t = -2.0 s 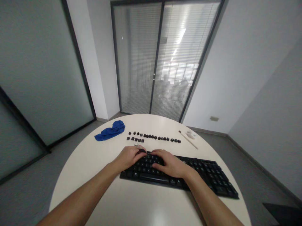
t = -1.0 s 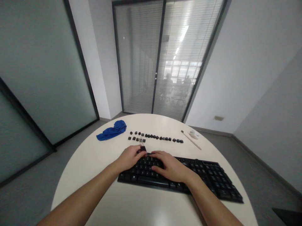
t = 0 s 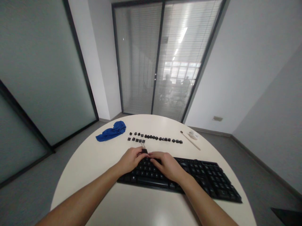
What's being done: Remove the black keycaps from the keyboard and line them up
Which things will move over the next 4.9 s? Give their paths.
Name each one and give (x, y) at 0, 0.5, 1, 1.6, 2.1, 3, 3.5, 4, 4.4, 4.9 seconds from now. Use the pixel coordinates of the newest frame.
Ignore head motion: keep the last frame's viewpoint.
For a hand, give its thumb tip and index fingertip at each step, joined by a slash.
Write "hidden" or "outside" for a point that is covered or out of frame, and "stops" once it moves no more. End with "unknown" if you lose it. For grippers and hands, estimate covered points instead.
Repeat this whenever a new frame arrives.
black binder clip: (144, 151) (142, 146) (143, 153) (143, 156) (143, 168) (142, 167) (140, 166) stops
black keycap: hidden hidden (152, 156) (153, 155) (152, 156) (154, 153) (153, 151) (145, 142) stops
left hand: (147, 151)/(148, 156) (146, 149)/(148, 152) (149, 155)/(152, 156) (149, 158)/(153, 158) (147, 164)/(154, 165) (144, 163)/(152, 164) (139, 163)/(150, 164) (138, 163)/(150, 164) (138, 163)/(150, 164) (143, 163)/(150, 163)
right hand: (151, 160)/(146, 158) (152, 159)/(148, 151) (152, 159)/(148, 153) (153, 155)/(149, 154) (153, 157)/(150, 155) (156, 153)/(154, 151) (155, 150)/(152, 149) (147, 142)/(145, 142) (147, 141)/(145, 141) (154, 152)/(153, 147)

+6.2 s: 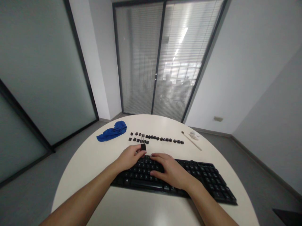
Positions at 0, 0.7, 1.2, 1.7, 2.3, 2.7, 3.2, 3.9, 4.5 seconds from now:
black binder clip: (143, 147) (147, 152) (145, 152) (141, 146) (144, 152) (144, 152) (141, 154) (141, 155) (144, 152)
black keycap: hidden hidden hidden hidden (150, 158) (151, 157) (151, 157) (155, 154) (155, 148)
left hand: (146, 151)/(145, 156) (148, 156)/(143, 161) (147, 155)/(146, 159) (145, 149)/(147, 151) (148, 157)/(150, 158) (149, 157)/(150, 160) (148, 158)/(151, 158) (148, 159)/(150, 159) (148, 157)/(148, 160)
right hand: (151, 174)/(149, 158) (150, 173)/(148, 158) (150, 167)/(146, 160) (151, 166)/(147, 157) (151, 162)/(148, 158) (151, 161)/(150, 158) (152, 159)/(148, 154) (156, 154)/(154, 151) (157, 149)/(156, 147)

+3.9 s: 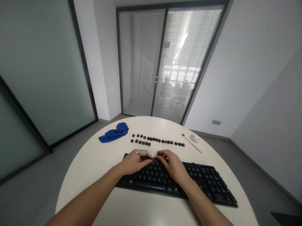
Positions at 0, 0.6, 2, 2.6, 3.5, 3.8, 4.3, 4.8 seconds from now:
black binder clip: (144, 157) (147, 153) (147, 154) (147, 153) (147, 148) (147, 149) (152, 155) (152, 156)
black keycap: (158, 156) (158, 150) (152, 145) stops
left hand: (152, 161)/(153, 161) (152, 159)/(151, 162) (151, 158)/(150, 162) (151, 156)/(151, 160) (150, 152)/(149, 156) (150, 153)/(149, 158) (153, 158)/(150, 162) (153, 159)/(151, 163)
right hand: (159, 156)/(157, 153) (159, 151)/(158, 149) (152, 145)/(152, 143) (162, 177)/(159, 158) (162, 193)/(156, 158) (161, 195)/(155, 158) (161, 195)/(155, 158) (156, 170)/(153, 161)

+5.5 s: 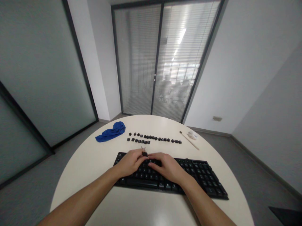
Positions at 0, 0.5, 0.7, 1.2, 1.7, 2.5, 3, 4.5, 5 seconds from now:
black binder clip: (145, 154) (142, 149) (143, 150) (142, 149) (142, 151) (144, 164) (144, 164) (142, 163) (143, 148)
black keycap: hidden hidden hidden (149, 157) (150, 155) (152, 154) (156, 150) (152, 143) (152, 143)
left hand: (147, 154)/(147, 158) (147, 152)/(151, 155) (148, 153)/(151, 154) (148, 152)/(149, 155) (149, 154)/(151, 155) (146, 164)/(153, 165) (147, 164)/(153, 164) (147, 163)/(152, 163) (146, 150)/(147, 153)
right hand: (149, 165)/(146, 158) (150, 161)/(147, 154) (151, 158)/(148, 156) (151, 160)/(147, 156) (150, 157)/(149, 156) (153, 153)/(151, 152) (158, 151)/(155, 149) (155, 145)/(154, 145) (157, 175)/(156, 157)

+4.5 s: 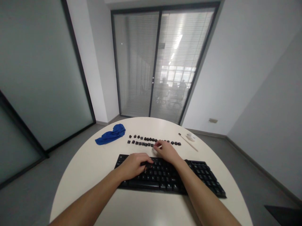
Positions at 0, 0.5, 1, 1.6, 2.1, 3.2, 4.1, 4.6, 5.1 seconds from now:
black binder clip: (144, 165) (144, 151) (144, 148) (145, 149) (148, 154) (143, 149) (145, 154) stops
black keycap: hidden hidden hidden hidden hidden hidden (153, 156) (155, 155) (158, 152)
left hand: (148, 165)/(153, 165) (148, 152)/(148, 155) (148, 151)/(148, 155) (148, 152)/(148, 156) (150, 156)/(147, 162) (148, 151)/(149, 154) (151, 157)/(154, 157) (152, 160)/(155, 160) (151, 158)/(154, 159)
right hand: (155, 147)/(154, 147) (159, 177)/(157, 159) (155, 173)/(151, 160) (155, 173)/(151, 160) (154, 172)/(151, 160) (155, 164)/(152, 161) (154, 159)/(151, 155) (156, 155)/(154, 153) (161, 153)/(157, 151)

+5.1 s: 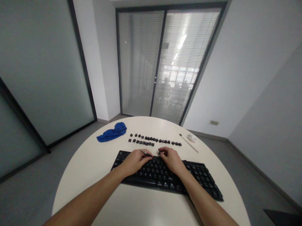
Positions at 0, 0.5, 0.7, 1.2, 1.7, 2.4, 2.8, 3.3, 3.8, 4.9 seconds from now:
black binder clip: (147, 155) (147, 155) (147, 155) (147, 155) (147, 153) (146, 150) (147, 150) (156, 155) (151, 154) (150, 156)
black keycap: (159, 152) (157, 146) stops
right hand: (162, 153)/(158, 150) (159, 147)/(156, 145) (159, 146)/(157, 144) (159, 144)/(158, 142) (159, 145)/(159, 140) (158, 168)/(156, 161) (159, 178)/(155, 160) (158, 176)/(156, 160) (158, 167)/(155, 160) (158, 159)/(153, 155)

